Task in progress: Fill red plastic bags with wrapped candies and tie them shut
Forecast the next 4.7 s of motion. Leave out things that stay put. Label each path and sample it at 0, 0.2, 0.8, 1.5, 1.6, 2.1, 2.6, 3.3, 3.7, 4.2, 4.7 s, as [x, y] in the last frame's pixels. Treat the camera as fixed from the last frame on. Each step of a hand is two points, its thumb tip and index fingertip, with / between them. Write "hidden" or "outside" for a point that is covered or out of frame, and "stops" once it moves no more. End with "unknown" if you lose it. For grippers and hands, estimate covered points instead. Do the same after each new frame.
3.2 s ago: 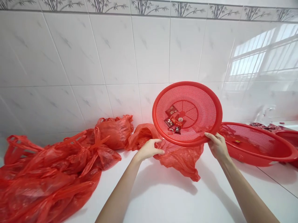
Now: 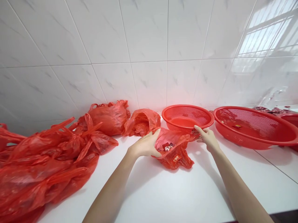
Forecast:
red plastic bag with handles: [173, 149] [174, 149] [172, 150] [177, 156] [177, 156] [177, 159] [176, 158] [175, 154] stops
bunch of wrapped candies: [169, 148] [169, 148] [168, 151] [170, 152] [169, 152] [172, 155] [168, 150] stops
right hand: [192, 126]/[195, 132] [195, 134]/[198, 140] [179, 164]/[180, 166] [175, 154]/[178, 161] [178, 153]/[178, 157] [183, 159]/[181, 158] [179, 150]/[172, 151] [176, 158]/[174, 152] [175, 151]/[175, 151] [171, 144]/[172, 141] [172, 148]/[170, 146]

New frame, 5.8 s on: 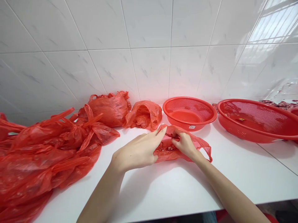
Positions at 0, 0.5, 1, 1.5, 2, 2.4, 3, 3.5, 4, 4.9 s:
bunch of wrapped candies: [166, 146] [169, 146] [172, 147] stops
red flower-patterned packet: hidden hidden [172, 136] [175, 122] [175, 129] [178, 128] [178, 131] [177, 132] [180, 131] [181, 131]
left hand: [151, 154]/[165, 130] [152, 154]/[166, 131] [164, 131]/[174, 126] [174, 126]/[178, 119] [180, 135]/[177, 120] [182, 131]/[179, 123] [178, 127]/[176, 129] [180, 132]/[177, 131] [182, 134]/[179, 132] [179, 135]/[178, 136]
right hand: [173, 139]/[173, 140] [159, 150]/[158, 149] [173, 131]/[171, 138] [182, 131]/[176, 131] [182, 134]/[182, 142] [184, 133]/[185, 141] [182, 133]/[181, 141] [182, 134]/[180, 140] stops

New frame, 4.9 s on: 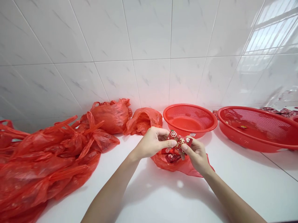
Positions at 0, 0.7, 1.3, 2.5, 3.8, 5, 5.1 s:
red plastic bag with handles: [176, 161] [176, 161] [176, 161] [171, 153] [126, 174] [159, 137] [158, 141]
red flower-patterned packet: [181, 139] [182, 139] [171, 149] [167, 152] hidden hidden hidden
left hand: [178, 143]/[178, 144] [182, 145]/[181, 143] [163, 137]/[166, 132] [161, 141]/[169, 131] [158, 127]/[156, 115] [123, 115]/[124, 104] [126, 113]/[122, 100]
right hand: [182, 144]/[179, 148] [183, 144]/[180, 147] [175, 146]/[177, 151] [199, 131]/[196, 126] [154, 125]/[150, 108] [187, 100]/[181, 110] [186, 100]/[181, 110]

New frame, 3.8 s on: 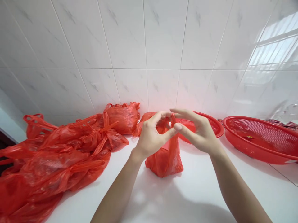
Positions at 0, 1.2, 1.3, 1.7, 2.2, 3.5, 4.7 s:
red plastic bag with handles: [165, 155] [180, 135] [180, 137] [182, 140] [178, 140] [177, 152] [179, 148]
left hand: [176, 126]/[173, 117] [143, 115]/[144, 105] [147, 113]/[144, 102] [152, 111]/[151, 109] [147, 121]/[145, 122] [171, 124]/[169, 124] [173, 133]/[176, 135]
right hand: [175, 124]/[171, 110] [200, 105]/[194, 114] [199, 105]/[194, 114] [200, 105]/[196, 112] [197, 107]/[192, 113] [175, 127]/[176, 131] [178, 121]/[175, 127]

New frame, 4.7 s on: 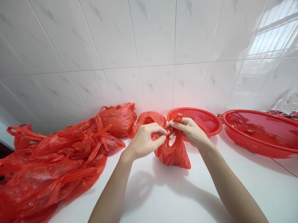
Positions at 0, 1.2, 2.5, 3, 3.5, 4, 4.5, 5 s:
red plastic bag with handles: [173, 151] [157, 136] hidden hidden [12, 202] stops
crumpled red plastic bag: [150, 121] [150, 121] [150, 121] [150, 121] [150, 121] [150, 121] [156, 128] [166, 128]
left hand: [166, 136]/[170, 137] [139, 110]/[136, 113] [58, 95]/[59, 95] unknown
right hand: [170, 122]/[167, 129] [182, 124]/[178, 132] [208, 116]/[207, 123] [200, 117]/[198, 122] [195, 127]/[189, 128] [190, 147]/[181, 132] [184, 152]/[174, 145] [171, 153]/[156, 130]

